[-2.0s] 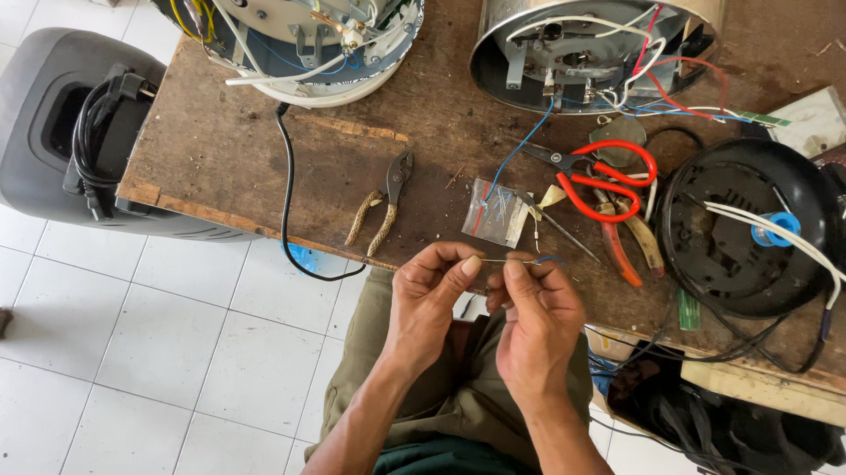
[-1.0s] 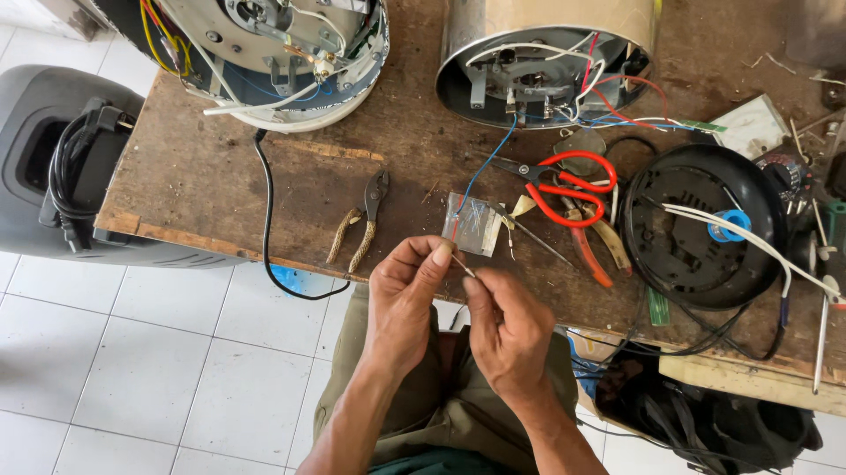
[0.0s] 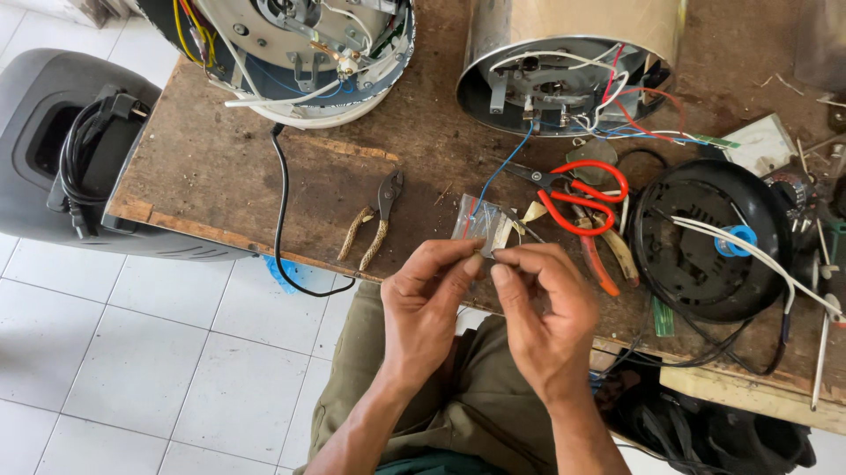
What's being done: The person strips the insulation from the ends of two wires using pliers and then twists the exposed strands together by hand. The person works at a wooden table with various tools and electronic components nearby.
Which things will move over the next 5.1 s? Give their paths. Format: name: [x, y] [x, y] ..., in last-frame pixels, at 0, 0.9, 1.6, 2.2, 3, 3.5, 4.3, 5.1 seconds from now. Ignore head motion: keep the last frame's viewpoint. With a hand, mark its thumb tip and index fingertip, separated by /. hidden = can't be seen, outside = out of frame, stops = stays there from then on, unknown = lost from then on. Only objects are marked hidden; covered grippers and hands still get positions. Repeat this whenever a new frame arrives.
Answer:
short blue wire with thermal fuse: [486, 259] [491, 256] [495, 258] [502, 260] [424, 264] [422, 269] [423, 274] [414, 278]
left hand: [477, 264]/[480, 249] [478, 263]/[486, 254] [487, 266]/[495, 257] [493, 271]/[502, 258] [492, 275]/[505, 255] [488, 276]/[504, 255] [491, 280]/[506, 255] [484, 283]/[500, 255]
right hand: [500, 268]/[496, 260] [516, 254]/[526, 259] [516, 257]/[511, 246] [521, 264]/[512, 247] [520, 260]/[529, 242] [518, 265]/[517, 257] [521, 265]/[521, 253] [515, 266]/[512, 260]

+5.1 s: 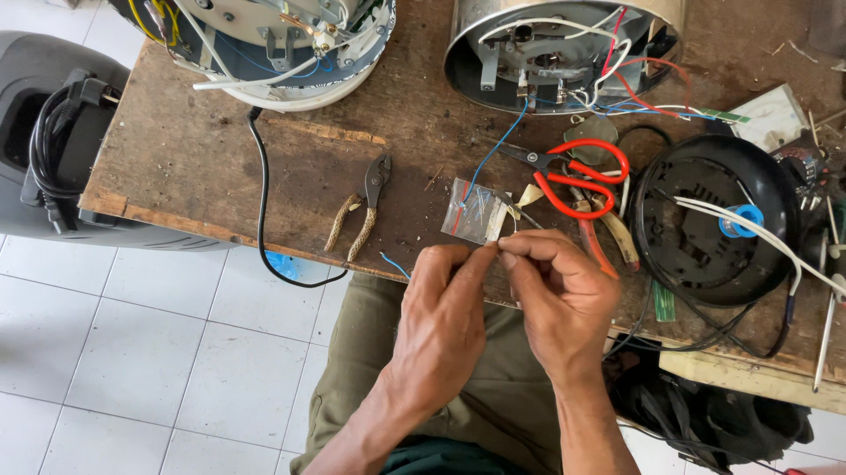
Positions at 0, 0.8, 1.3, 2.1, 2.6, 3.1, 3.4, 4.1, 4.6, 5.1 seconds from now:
short blue wire with thermal fuse: [400, 269] [486, 268] [481, 261] [485, 264] [484, 261] [485, 261] [484, 258] [495, 268] stops
left hand: [475, 273]/[491, 243] [476, 270]/[477, 252] [468, 264]/[476, 255] [476, 271]/[483, 266] [479, 269]/[490, 258] [478, 268]/[487, 256] [474, 266]/[486, 250] [486, 274]/[493, 266] [485, 280]/[496, 264] [473, 282]/[491, 259]
right hand: [508, 254]/[504, 247] [502, 264]/[495, 266] [495, 265]/[489, 260] [500, 262]/[499, 255] [497, 264]/[496, 257] [505, 265]/[511, 261] [509, 265]/[504, 250] [515, 270]/[518, 239] [514, 271]/[524, 238] [505, 269]/[528, 238]

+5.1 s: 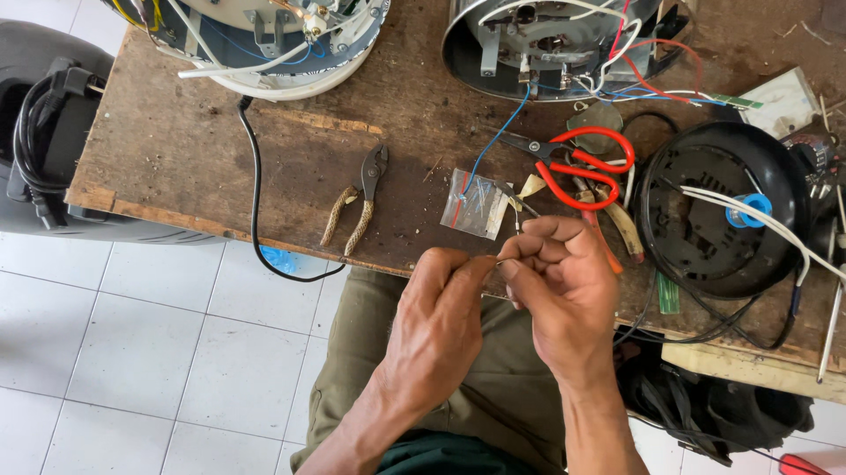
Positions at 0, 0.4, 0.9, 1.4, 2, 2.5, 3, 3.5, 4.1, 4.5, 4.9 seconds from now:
short blue wire with thermal fuse: [497, 263] [476, 269] [449, 278] [449, 277] [450, 275] [449, 282] [455, 284] [457, 286] [449, 288] [440, 281] [452, 281]
left hand: [472, 278]/[491, 254] [469, 276]/[490, 260] [473, 266]/[474, 265] [474, 267]/[477, 267] [473, 265]/[475, 264] [478, 270]/[480, 272] [485, 275]/[487, 277] [487, 277]/[490, 280] [483, 277]/[484, 281] [466, 270]/[473, 267] [478, 269]/[480, 270]
right hand: [505, 264]/[529, 232] [496, 269]/[519, 241] [495, 264]/[490, 260] [492, 268]/[491, 261] [494, 262]/[488, 266] [497, 270]/[493, 261] [506, 269]/[497, 263] [512, 268]/[502, 266] [505, 269]/[496, 263] [537, 274]/[531, 262] [502, 279]/[501, 269]

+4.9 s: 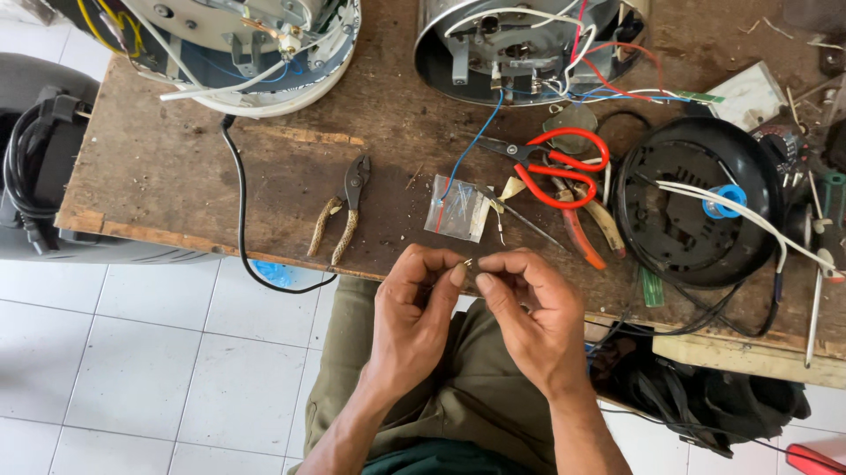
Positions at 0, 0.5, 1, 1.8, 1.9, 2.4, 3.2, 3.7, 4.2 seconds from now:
short blue wire with thermal fuse: [434, 282] [416, 285] [417, 293] [451, 270] [452, 269] [427, 275] [406, 220] stops
tiny brass crimp connector: [469, 263] [459, 258] [462, 259] [462, 272] [463, 270] [476, 245] hidden hidden [469, 257]
left hand: [459, 270]/[461, 271] [450, 266]/[455, 269] [455, 267]/[461, 268] [455, 266]/[461, 272] [456, 264]/[460, 273] [463, 250]/[472, 244] [472, 254]/[470, 220] [462, 258]/[456, 223] [461, 264]/[441, 225]
right hand: [483, 279]/[482, 269] [468, 266]/[464, 263] [465, 265]/[465, 262] [467, 276]/[472, 274] [465, 277]/[471, 274] [485, 243]/[482, 240] [488, 239]/[482, 235] [483, 252]/[470, 248] [482, 257]/[471, 250]

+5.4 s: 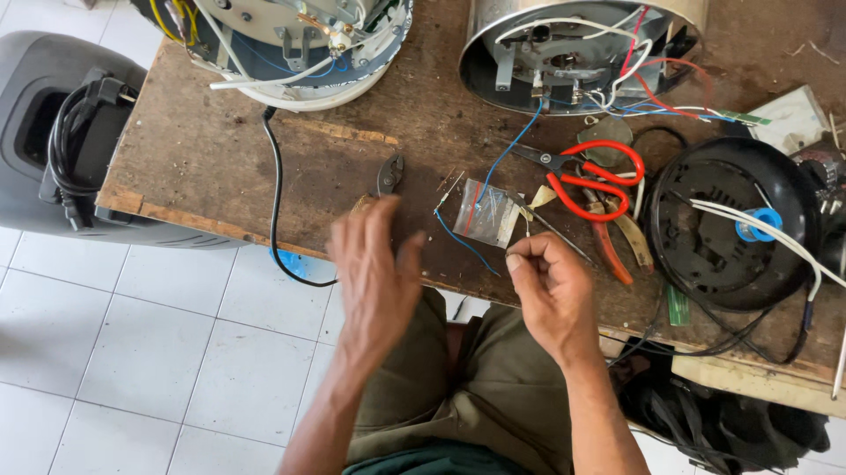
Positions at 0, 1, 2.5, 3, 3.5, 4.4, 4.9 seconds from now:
pliers with wrapped beige handles: [381, 195] [450, 265] [403, 183] [399, 197] stops
thin metal rod: [559, 234] [559, 234] [559, 234] [559, 234] [541, 216] hidden hidden
tiny brass crimp connector: hidden [496, 269] hidden hidden [485, 253] hidden hidden
left hand: [420, 237]/[397, 198] [495, 273]/[475, 255] [423, 213]/[395, 159] [489, 259]/[498, 258] [476, 259]/[485, 256] [465, 259]/[466, 255] [443, 274]/[442, 263]
right hand: [517, 257]/[511, 255] [506, 261]/[503, 258] [504, 242]/[500, 239] [504, 251]/[494, 245] [549, 231]/[547, 217] [523, 272]/[497, 242] [487, 293]/[459, 271]

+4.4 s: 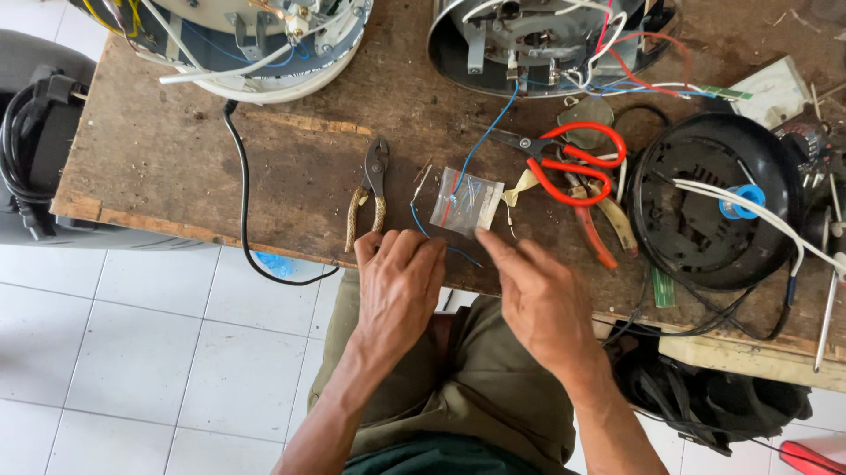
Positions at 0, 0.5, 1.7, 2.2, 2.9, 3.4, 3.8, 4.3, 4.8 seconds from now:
left hand: [443, 252]/[444, 249] [421, 269]/[420, 257] [420, 259]/[416, 263] [420, 260]/[414, 264] [419, 254]/[410, 259] [418, 260]/[417, 256] [412, 258]/[410, 256] [413, 259]/[410, 257] [414, 259]/[404, 258]
right hand: [503, 263]/[475, 233] [468, 285]/[438, 265] [463, 296]/[429, 261] [453, 295]/[433, 267] [455, 287]/[437, 267] [464, 290]/[431, 263] [464, 288]/[436, 257] [459, 288]/[426, 263] [447, 292]/[428, 266]

